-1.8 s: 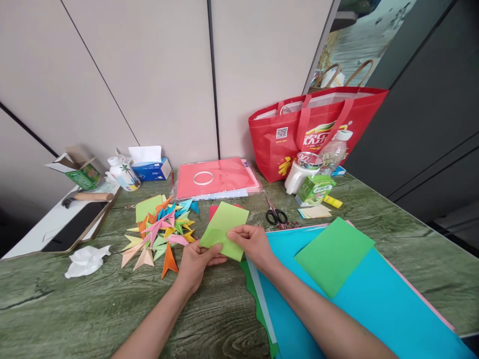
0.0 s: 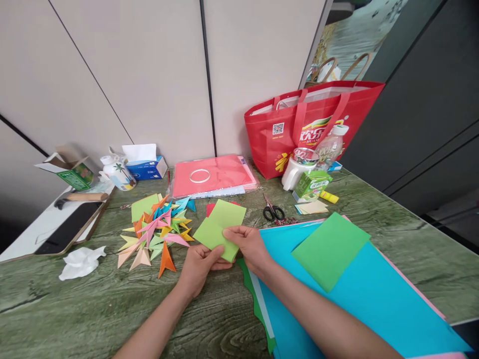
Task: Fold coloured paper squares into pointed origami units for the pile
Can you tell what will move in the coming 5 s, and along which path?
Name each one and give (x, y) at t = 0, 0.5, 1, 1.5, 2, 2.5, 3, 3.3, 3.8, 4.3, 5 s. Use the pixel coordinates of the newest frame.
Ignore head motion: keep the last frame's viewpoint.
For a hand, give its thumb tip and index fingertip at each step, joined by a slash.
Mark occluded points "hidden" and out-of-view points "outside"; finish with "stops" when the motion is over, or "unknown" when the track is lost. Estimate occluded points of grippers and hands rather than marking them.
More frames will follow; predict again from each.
light green paper square: (216, 239) (216, 238) (218, 241) (218, 239) (212, 238) (224, 254) (226, 256) (227, 257) (228, 256) (217, 246) (217, 244)
left hand: (226, 250)/(229, 252) (234, 254)/(235, 263) (223, 247)/(224, 243) (208, 237)/(206, 230) (213, 238)/(215, 232) (222, 245)/(223, 252) (224, 248)/(223, 256) (225, 248)/(224, 256) (225, 247)/(225, 257) (215, 239)/(218, 244) (215, 241)/(216, 245)
right hand: (224, 232)/(225, 233) (225, 232)/(226, 233) (224, 233)/(225, 234) (226, 238)/(224, 236) (215, 263)/(217, 246) (223, 239)/(221, 230) (223, 240)/(222, 232) (224, 240)/(222, 232) (223, 239)/(223, 232) (222, 247)/(222, 237) (222, 240)/(224, 236)

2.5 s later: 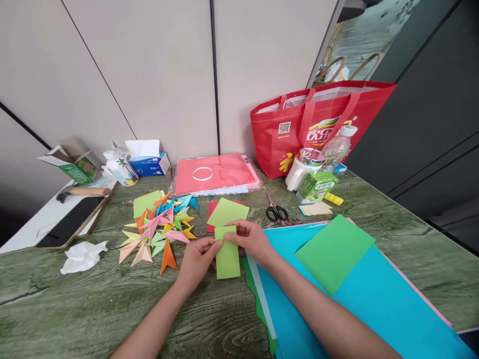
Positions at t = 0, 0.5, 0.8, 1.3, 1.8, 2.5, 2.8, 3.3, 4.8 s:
light green paper square: (227, 252) (229, 255) (229, 255) (231, 255) (219, 244) (220, 242) (220, 242) (221, 241) (224, 249)
left hand: (225, 244)/(226, 250) (227, 246)/(226, 255) (228, 247)/(227, 255) (228, 245)/(228, 256) (218, 238)/(220, 242) (217, 240)/(219, 243) (217, 239)/(219, 242) (223, 243)/(223, 244) (228, 248)/(225, 258)
right hand: (226, 238)/(224, 229) (226, 239)/(225, 230) (227, 239)/(225, 231) (227, 238)/(226, 230) (225, 245)/(225, 236) (225, 239)/(227, 235) (225, 234)/(228, 236) (228, 232)/(229, 234) (228, 239)/(228, 239)

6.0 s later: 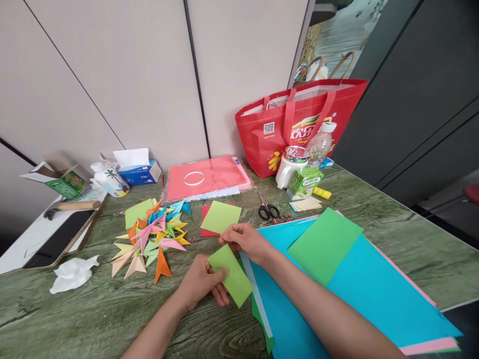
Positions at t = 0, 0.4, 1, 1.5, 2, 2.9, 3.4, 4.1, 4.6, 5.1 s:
light green paper square: (231, 274) (210, 246) (207, 239) (209, 237) (210, 238) (218, 245) (226, 245) (219, 254) stops
left hand: (234, 269)/(231, 282) (213, 246)/(214, 255) (210, 241)/(214, 247) (216, 245)/(214, 241) (216, 244)/(216, 241) (212, 247)/(216, 235) (224, 269)/(225, 240) (213, 245)/(213, 242) stops
right hand: (221, 235)/(223, 240) (220, 239)/(223, 243) (214, 247)/(212, 233) (214, 248)/(211, 234) (223, 226)/(224, 237) (226, 227)/(225, 225) (225, 233)/(226, 218) (218, 237)/(221, 230) stops

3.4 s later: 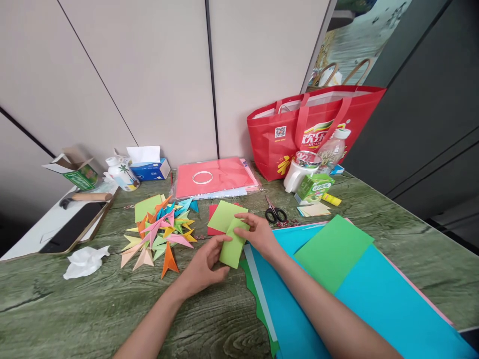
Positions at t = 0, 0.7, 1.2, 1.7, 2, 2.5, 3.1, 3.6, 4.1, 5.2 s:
light green paper square: (234, 244) (226, 253) (225, 254) (226, 254) (225, 257) (225, 258) (226, 258) (222, 252) (224, 247) (225, 247)
left hand: (231, 267)/(233, 240) (221, 243)/(221, 241) (222, 244)/(220, 241) (222, 244)/(220, 241) (225, 246)/(227, 247) (227, 250)/(228, 247) (229, 251)/(229, 250) (222, 244)/(222, 237) (228, 250)/(227, 245) (227, 251)/(225, 247)
right hand: (233, 232)/(234, 218) (227, 236)/(229, 229) (227, 236)/(229, 228) (227, 236)/(229, 230) (226, 239)/(228, 233) (227, 239)/(229, 233) (227, 241)/(229, 233) (226, 247)/(228, 247) (227, 241)/(233, 243) (226, 241)/(232, 245)

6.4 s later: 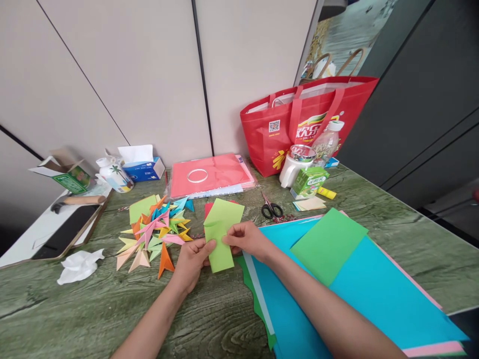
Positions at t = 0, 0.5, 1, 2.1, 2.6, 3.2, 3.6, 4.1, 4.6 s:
light green paper square: (219, 247) (224, 252) (228, 266) (227, 264) (212, 235) (218, 239) (218, 237) stops
left hand: (217, 242)/(222, 244) (222, 247)/(226, 252) (231, 258)/(221, 274) (229, 257)/(224, 270) (213, 240)/(215, 241) (221, 248)/(222, 240) stops
right hand: (220, 242)/(227, 242) (223, 234)/(228, 237) (221, 256)/(217, 235) (235, 221)/(235, 219) (222, 237)/(224, 235) (228, 232)/(226, 227) (223, 247)/(222, 216) (227, 247)/(221, 218) (232, 239)/(226, 216)

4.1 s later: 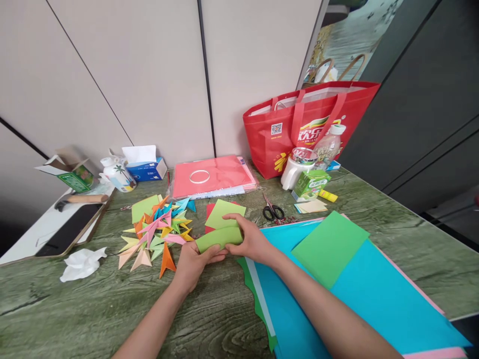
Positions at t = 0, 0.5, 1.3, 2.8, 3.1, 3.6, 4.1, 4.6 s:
light green paper square: (219, 238) (217, 236) (214, 234) (221, 223) (221, 225) (217, 223) (217, 229) (220, 228)
left hand: (222, 247)/(223, 241) (222, 245)/(221, 239) (216, 242)/(215, 232) (201, 235)/(194, 219) (221, 250)/(227, 235) (216, 243)/(214, 230) (212, 238)/(192, 216) (216, 242)/(215, 229)
right hand: (229, 248)/(223, 219) (234, 239)/(228, 217) (224, 234)/(223, 222) (230, 226)/(227, 223) (230, 228)/(227, 221) (228, 238)/(223, 225) (224, 250)/(220, 226) (222, 245)/(227, 221)

